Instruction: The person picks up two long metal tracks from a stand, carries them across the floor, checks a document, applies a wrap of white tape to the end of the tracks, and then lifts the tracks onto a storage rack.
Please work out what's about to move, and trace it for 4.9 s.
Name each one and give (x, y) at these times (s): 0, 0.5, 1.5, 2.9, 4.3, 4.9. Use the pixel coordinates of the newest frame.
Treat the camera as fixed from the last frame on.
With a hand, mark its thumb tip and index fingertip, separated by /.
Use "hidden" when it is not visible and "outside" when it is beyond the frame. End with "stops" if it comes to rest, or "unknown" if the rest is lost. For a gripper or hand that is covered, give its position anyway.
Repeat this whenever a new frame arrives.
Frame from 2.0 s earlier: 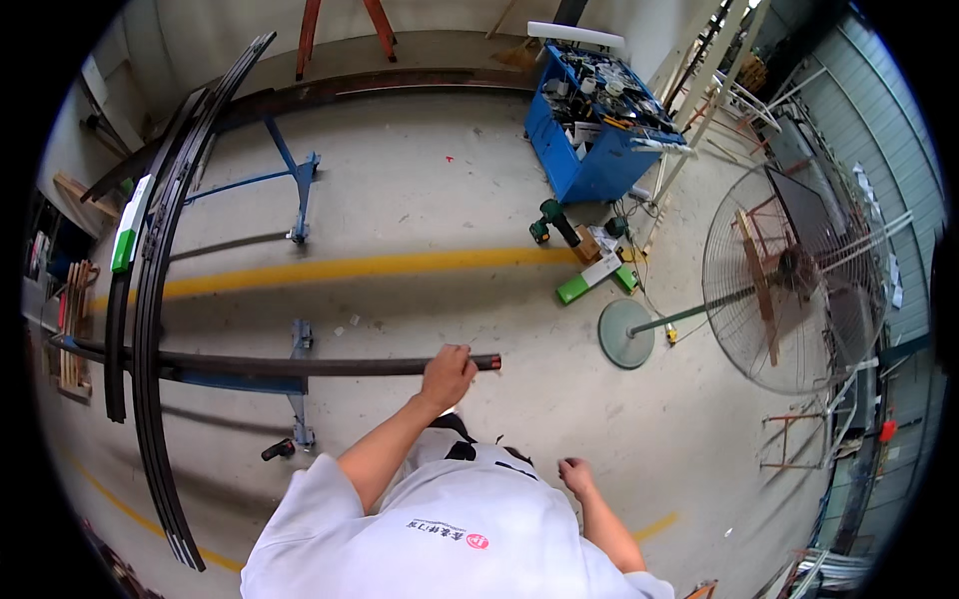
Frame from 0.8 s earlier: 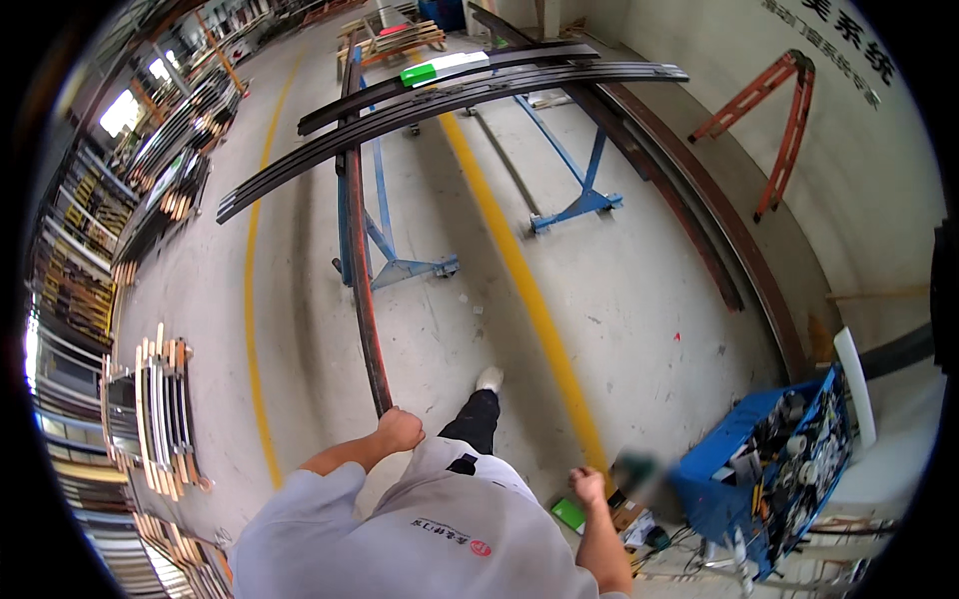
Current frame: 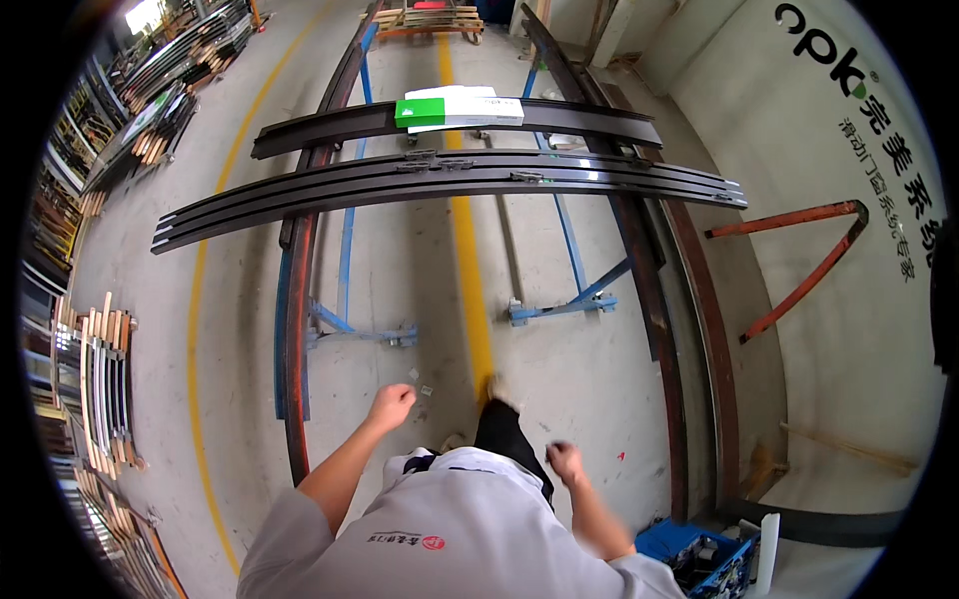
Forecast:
long three-channel metal track: (465, 174) (465, 174) (465, 174) (449, 172) (446, 185) (446, 185)
green and white box: (458, 112) (458, 112) (458, 112) (458, 112) (444, 174) (451, 168)
left hand: (411, 395)/(413, 397) (396, 301)/(394, 300) (415, 118)/(415, 112) (359, 168)/(360, 155) (377, 182)/(362, 191) (379, 113)/(374, 122)
right hand: (548, 447)/(549, 450) (502, 175)/(499, 173) (497, 140)/(488, 116) (522, 168)/(522, 147) (505, 183)/(520, 177) (504, 116)/(509, 110)

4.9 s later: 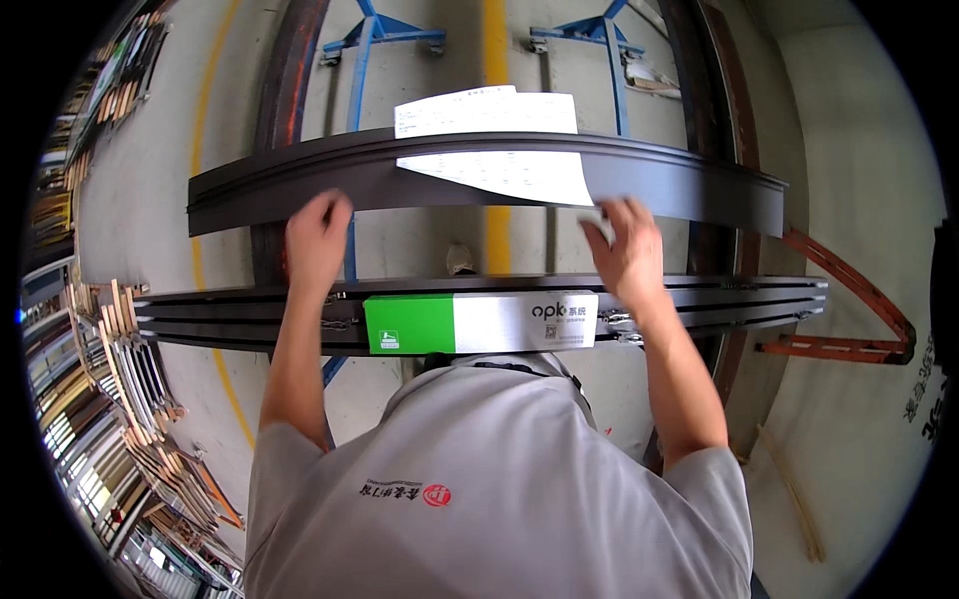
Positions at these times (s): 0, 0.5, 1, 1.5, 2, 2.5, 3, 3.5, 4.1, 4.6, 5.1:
flat dark metal track: (491, 165) (482, 161) (481, 174) (487, 164) (220, 406) stops
printed paper sheet: (489, 139) (485, 130) (490, 131) (366, 132) (398, 550) outside outside outside outside outside outside
small white printed label: hidden hidden hidden (344, 24) (310, 431) (339, 550) (327, 585) outside outside outside outside
left hand: (346, 201)/(344, 205) (417, 124)/(404, 118) (420, 111)/(423, 107) (287, 106)/(286, 84) (282, 481)/(263, 460) (316, 562)/(301, 566) (321, 585)/(313, 581) outside outside outside outside
right hand: (589, 225)/(602, 210) (556, 147)/(551, 133) (559, 165)/(552, 150) (562, 166)/(559, 143) (374, 385)/(319, 372) (356, 542)/(342, 531) (316, 590)/(317, 583) outside outside outside outside

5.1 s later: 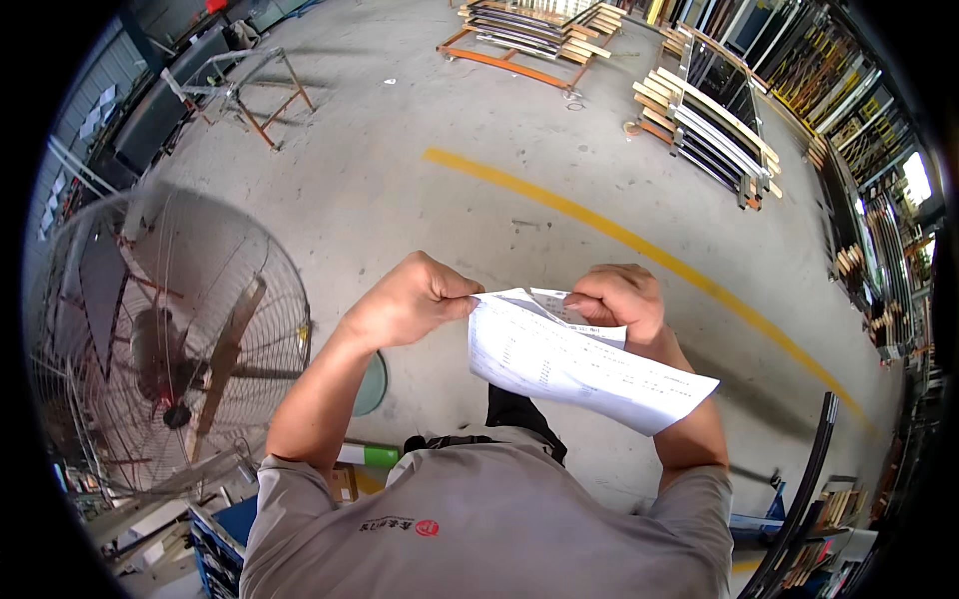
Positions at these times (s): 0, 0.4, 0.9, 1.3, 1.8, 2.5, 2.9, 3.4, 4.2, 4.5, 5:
printed paper sheet: (577, 367) (593, 189) (524, 83) (537, 29) outside (552, 4) (540, 23) (531, 25) (531, 22) (531, 21) (536, 13)
small white printed label: (569, 317) (601, 151) (555, 77) (558, 28) (578, 28) (594, 28) (578, 11) (574, 6) (570, 8) (561, 16) (558, 5)
left hand: (474, 306)/(479, 299) (509, 146)/(516, 141) (517, 70)/(513, 71) (537, 19)/(536, 17) (528, 0)/(533, 0) outside/(534, 3) (522, 19)/(523, 22) (516, 22)/(511, 20) (526, 30)/(527, 26) (527, 27)/(526, 24) (565, 6)/(564, 11)
right hand: (568, 305)/(580, 299) (622, 147)/(629, 140) (558, 86)/(554, 54) (550, 22)/(552, 17) (549, 6)/(548, 8) (598, 27)/(598, 30) (581, 17)/(582, 18) (581, 12)/(583, 14) (577, 13)/(579, 15) (569, 20)/(570, 21) (570, 5)/(571, 5)

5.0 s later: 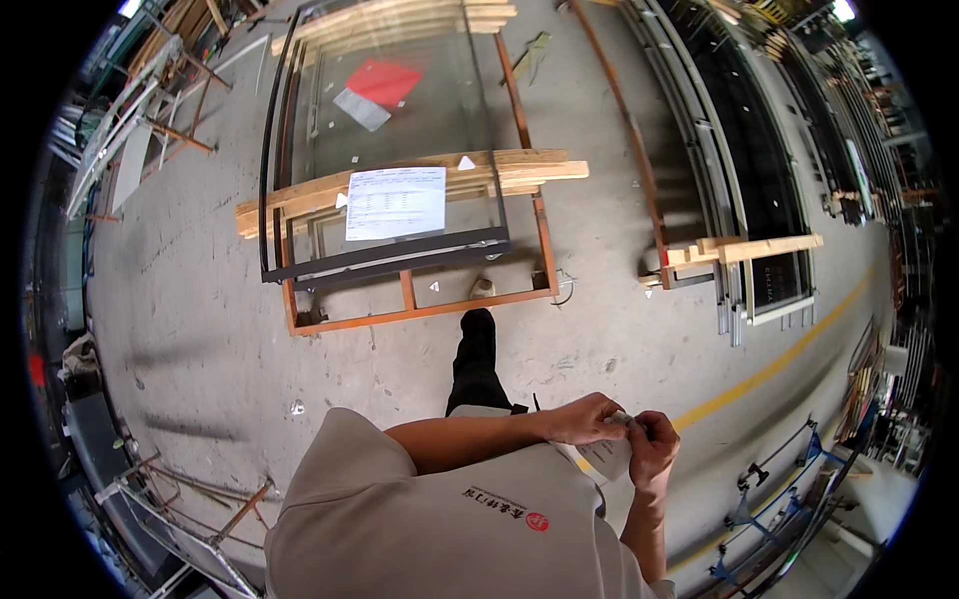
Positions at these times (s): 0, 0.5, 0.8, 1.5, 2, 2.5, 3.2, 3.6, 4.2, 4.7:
small white printed label: (607, 452) (651, 564) (668, 588) (746, 584) (777, 577) (806, 551) (842, 510) (845, 504) (845, 509) (848, 494)
left hand: (619, 433)/(615, 432) (659, 533)/(653, 535) (682, 558)/(675, 559) (739, 568)/(737, 570) (774, 562)/(773, 564) (800, 539)/(800, 540) (835, 504)/(834, 505) (837, 502)/(836, 502) (837, 506)/(836, 506) (839, 493)/(837, 495)
right hand: (634, 423)/(635, 423) (656, 542)/(652, 540) (667, 568)/(663, 566) (736, 574)/(737, 575) (771, 569)/(778, 570) (798, 546)/(803, 547) (832, 509)/(835, 512) (836, 506)/(837, 506) (837, 511)/(838, 509) (842, 495)/(842, 496)

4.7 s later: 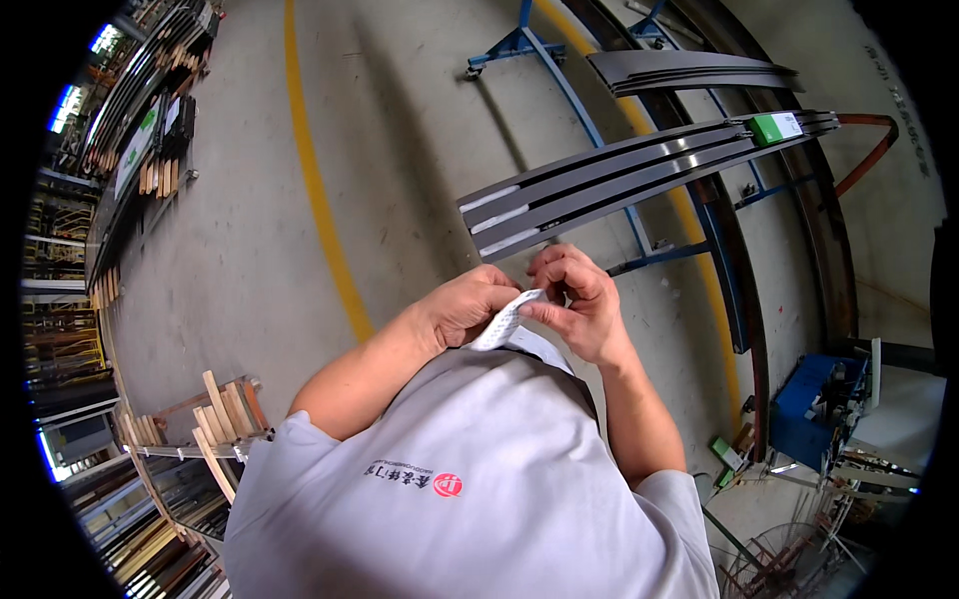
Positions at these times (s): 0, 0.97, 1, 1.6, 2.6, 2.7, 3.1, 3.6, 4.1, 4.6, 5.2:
small white printed label: (506, 320) (460, 246) (461, 245) (464, 249) (443, 232) stops
left hand: (526, 295)/(532, 304) (477, 241)/(471, 245) (478, 241)/(472, 245) (478, 241)/(470, 247) (648, 390)/(651, 384) (674, 415)/(675, 410) (752, 446)/(753, 445) (742, 433)/(734, 431) (740, 423)/(731, 424) (794, 341)/(787, 343) (780, 221)/(776, 200)
right hand: (524, 310)/(539, 289) (490, 248)/(499, 261) (491, 249)/(499, 261) (500, 241)/(535, 255) (628, 448)/(620, 449) (643, 453)/(636, 452) (653, 510)/(648, 512) (682, 519)/(682, 519) (802, 414)/(801, 414) (797, 380)/(794, 383) (787, 180)/(785, 159)

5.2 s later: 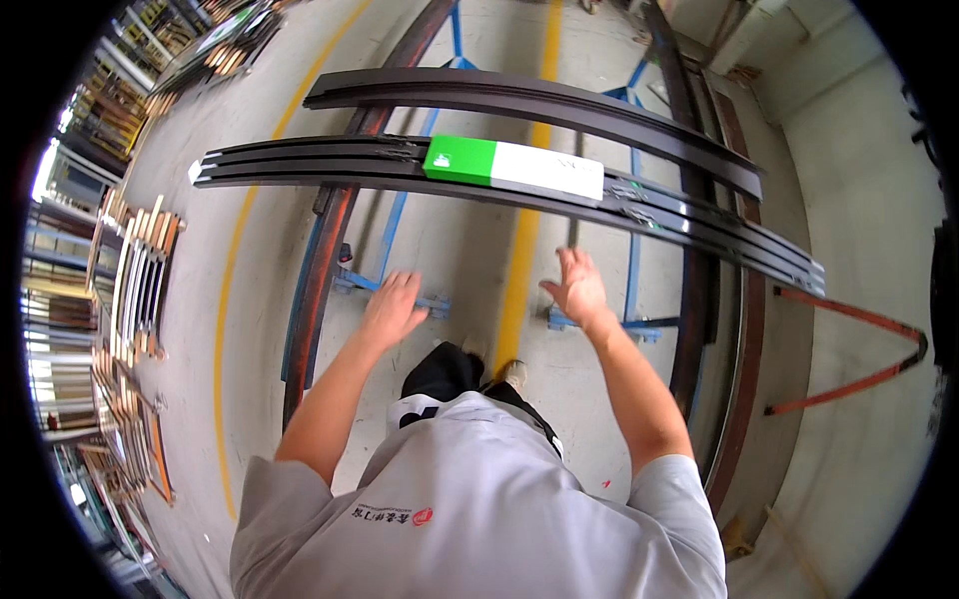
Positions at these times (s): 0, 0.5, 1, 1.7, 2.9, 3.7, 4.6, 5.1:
long three-channel metal track: (494, 180) (499, 186) (503, 183) (482, 158) (461, 172) (523, 213) (522, 212) (516, 204)
flat dark metal track: (547, 102) (547, 102) (547, 102) (528, 127) (542, 153) stops
green and white box: (514, 168) (512, 168) (513, 179) (511, 154) (500, 177) (502, 208) stops
left hand: (420, 312)/(416, 276) (460, 203)/(484, 157) (458, 203)/(485, 176) (460, 190)/(455, 163) (332, 151)/(335, 153) (325, 164)/(323, 176) (321, 163)/(319, 178) (333, 162)/(326, 176)
right hand: (545, 285)/(561, 252) (545, 218)/(541, 151) (548, 217)/(538, 166) (583, 117)/(583, 106) (581, 169)/(574, 160) (577, 180)/(572, 177) (576, 180)/(570, 178) (573, 184)/(572, 187)

